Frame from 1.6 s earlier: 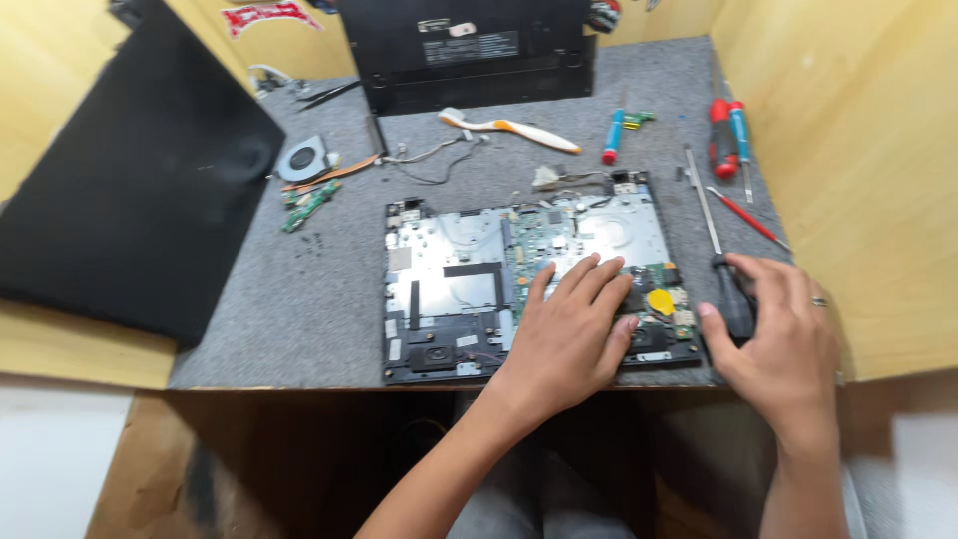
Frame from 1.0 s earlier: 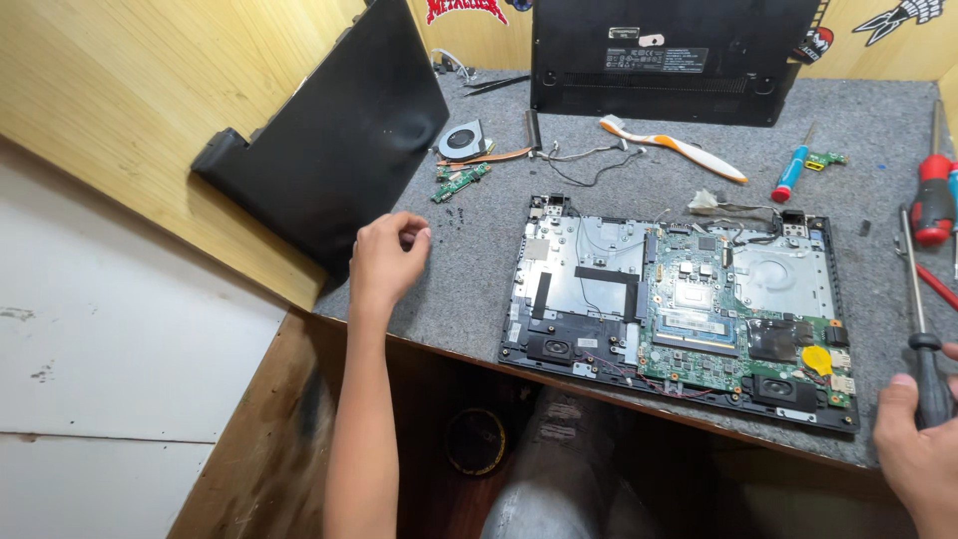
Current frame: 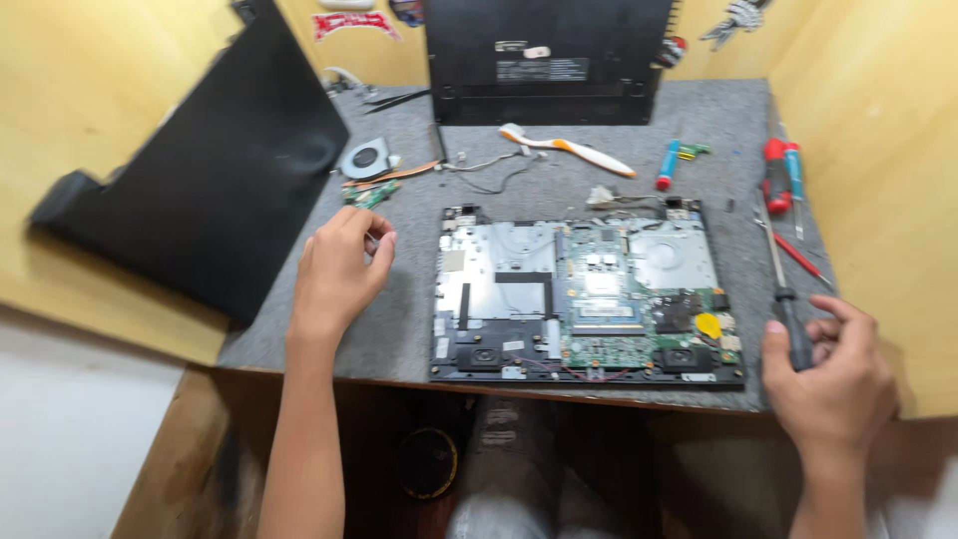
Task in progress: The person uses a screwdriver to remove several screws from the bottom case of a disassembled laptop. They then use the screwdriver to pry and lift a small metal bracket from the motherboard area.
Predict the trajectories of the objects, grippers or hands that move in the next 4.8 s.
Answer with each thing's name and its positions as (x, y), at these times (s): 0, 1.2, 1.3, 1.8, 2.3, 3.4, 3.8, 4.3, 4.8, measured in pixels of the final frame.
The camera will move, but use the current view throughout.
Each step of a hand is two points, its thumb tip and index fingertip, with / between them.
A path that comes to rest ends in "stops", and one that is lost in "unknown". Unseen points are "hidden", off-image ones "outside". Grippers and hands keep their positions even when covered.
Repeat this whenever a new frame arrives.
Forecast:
long black-handled screwdriver: (784, 296) (788, 292) (789, 292) (834, 293) (890, 309) (902, 406) outside outside outside
thin red precision screwdriver: (795, 255) (795, 255) (795, 255) (832, 241) (861, 256) (786, 198) (794, 243) stops
left hand: (386, 240)/(387, 244) (730, 352)/(724, 359) (729, 363)/(718, 363) (707, 366)/(733, 355) (711, 358)/(734, 339) (787, 212)/(782, 212) (753, 235)/(754, 238) (726, 377)/(748, 349) (717, 372)/(740, 345)
right hand: (778, 327)/(819, 304) (770, 325)/(816, 299) (771, 325)/(817, 300) (837, 321)/(868, 315) (927, 334)/(939, 321) (943, 476)/outside outside outside outside

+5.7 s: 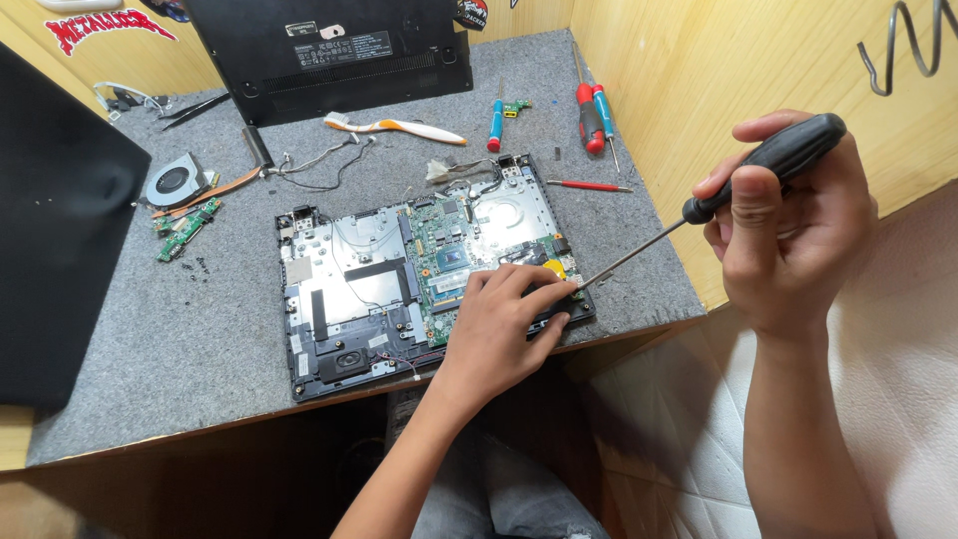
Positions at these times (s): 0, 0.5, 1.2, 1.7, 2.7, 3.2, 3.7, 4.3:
long black-handled screwdriver: (698, 211) (706, 209) (706, 202) (730, 207) (762, 204) (752, 215) (740, 237) (766, 213)
tiny black screw: hidden hidden hidden (565, 284) (550, 271) (543, 278) (539, 288) (550, 273)
left hand: (565, 315)/(575, 287) (565, 316)/(572, 290) (565, 311)/(568, 297) (558, 295)/(566, 285) (538, 279)/(552, 269) (520, 288)/(547, 282) (503, 301)/(544, 287) (542, 287)/(548, 268)
right hand: (749, 168)/(745, 143) (762, 157)/(756, 140) (763, 148)/(757, 137) (819, 156)/(808, 139) (884, 164)/(853, 142) (885, 186)/(853, 152) (861, 219)/(837, 182) (898, 180)/(870, 154)

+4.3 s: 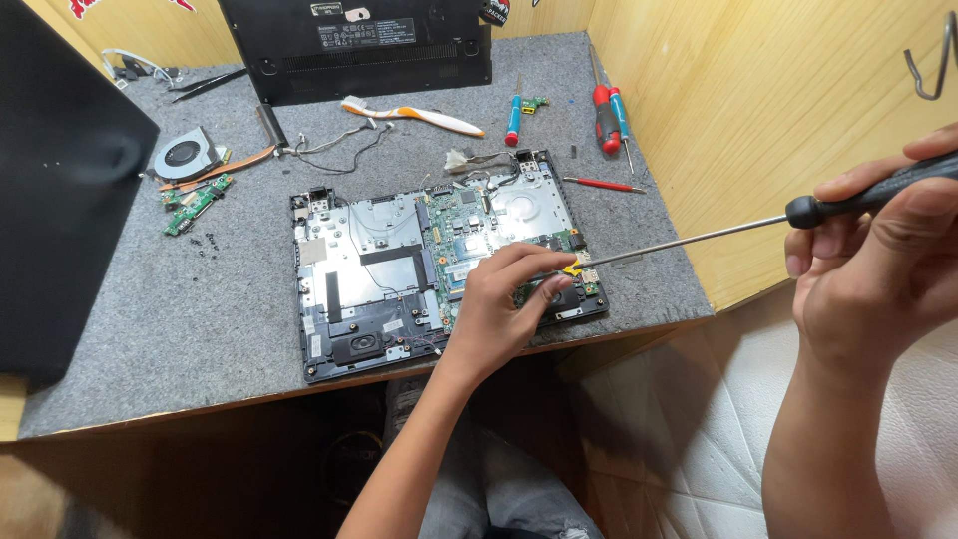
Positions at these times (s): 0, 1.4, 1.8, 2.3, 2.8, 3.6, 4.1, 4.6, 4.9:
long black-handled screwdriver: (802, 213) (762, 254) (793, 241) (732, 219) (715, 212) (705, 214) (697, 208) stops
tiny black screw: (576, 265) (576, 290) (589, 295) (596, 292) hidden hidden hidden hidden hidden
left hand: (568, 278)/(574, 260) (572, 295)/(578, 294) (570, 295)/(579, 272) (573, 310)/(586, 284) (569, 313)/(583, 291) stops
right hand: (942, 183)/(906, 161) (887, 253)/(859, 208) (926, 223)/(888, 187) (798, 180)/(791, 159) (771, 172)/(771, 152) (758, 175)/(759, 152) (734, 158)/(754, 148) stops

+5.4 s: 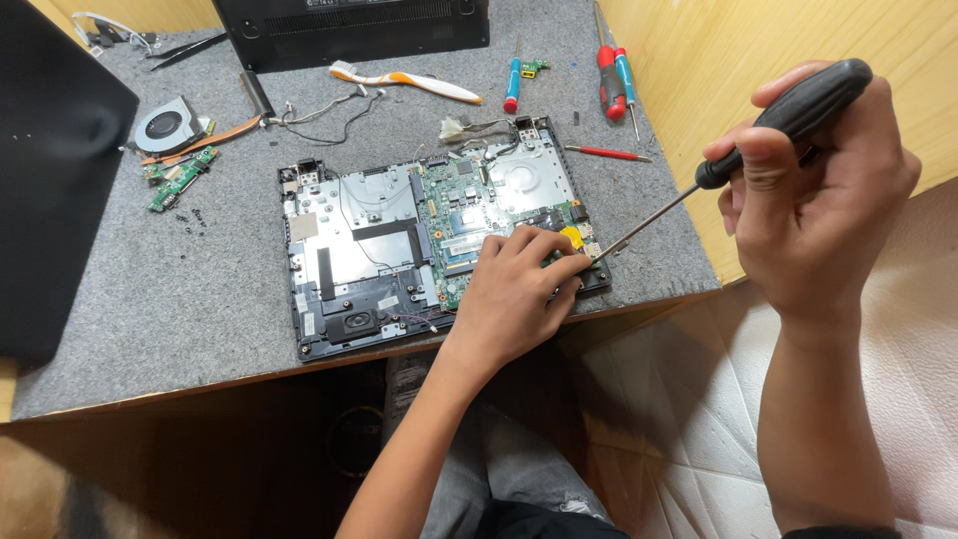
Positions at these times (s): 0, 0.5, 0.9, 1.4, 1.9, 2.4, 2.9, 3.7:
long black-handled screwdriver: (709, 175) (704, 183) (708, 192) (679, 171) (695, 174) (690, 162) (702, 164) (708, 165)
left hand: (574, 281)/(583, 265) (589, 264)/(594, 238) (677, 230)/(672, 214) (714, 198)/(671, 134) (707, 174)/(694, 141) (677, 192)/(689, 91) (683, 196)/(712, 79) (711, 176)/(688, 119)
right hand: (755, 117)/(772, 107) (711, 138)/(805, 130) (697, 139)/(776, 93) (718, 99)/(768, 49) (659, 143)/(780, 93) (710, 117)/(720, 75) (806, 105)/(750, 70) (667, 96)/(785, 82)

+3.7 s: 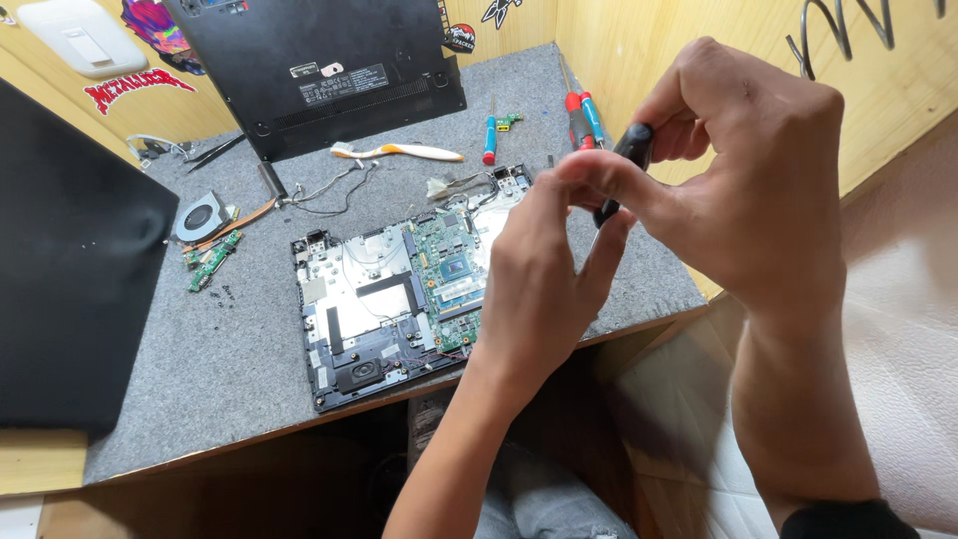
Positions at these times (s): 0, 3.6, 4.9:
long black-handled screwdriver: (609, 211) (680, 332) (675, 332)
tiny black screw: hidden (369, 363) (406, 366)
left hand: (620, 218)/(592, 173) (357, 358)/(367, 356) (389, 371)/(389, 372)
right hand: (553, 165)/(652, 139) (759, 329)/(743, 311) (760, 340)/(753, 316)

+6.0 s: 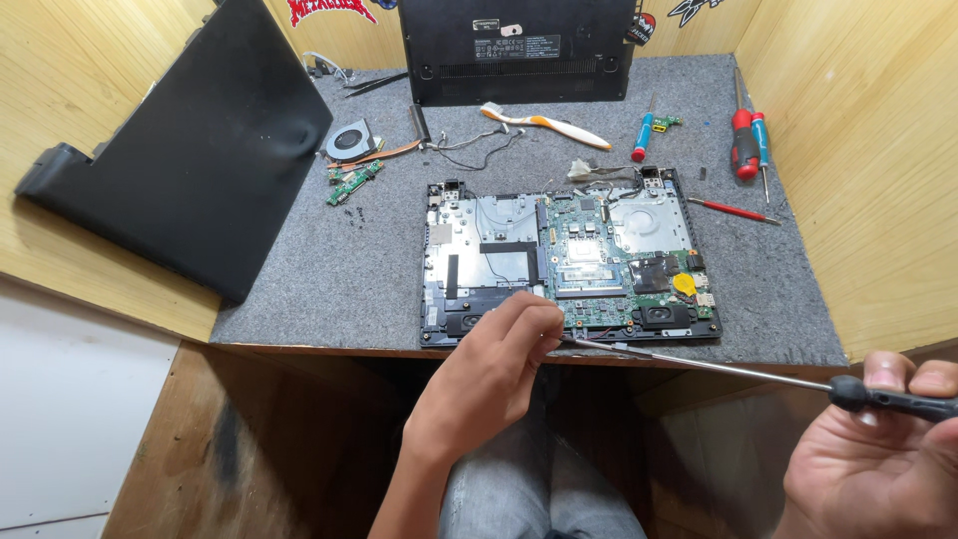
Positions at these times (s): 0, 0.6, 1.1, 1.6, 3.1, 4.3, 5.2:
long black-handled screwdriver: (838, 391) (822, 387) (844, 379) outside (768, 254) (714, 237) (714, 230)
tiny black screw: (561, 338) (558, 343) (587, 333) (681, 306) (640, 313) hidden hidden
left hand: (542, 338)/(557, 336) (544, 345)/(547, 346) (526, 337)/(533, 323) (549, 328)/(555, 314) (620, 336)/(623, 328) (753, 278)/(714, 196) (733, 239)/(712, 224)
right hand: outside/(945, 415) (938, 408)/(946, 386) outside/(935, 398) outside (797, 220)/(897, 148) (717, 199)/(746, 156) (742, 203)/(731, 116)

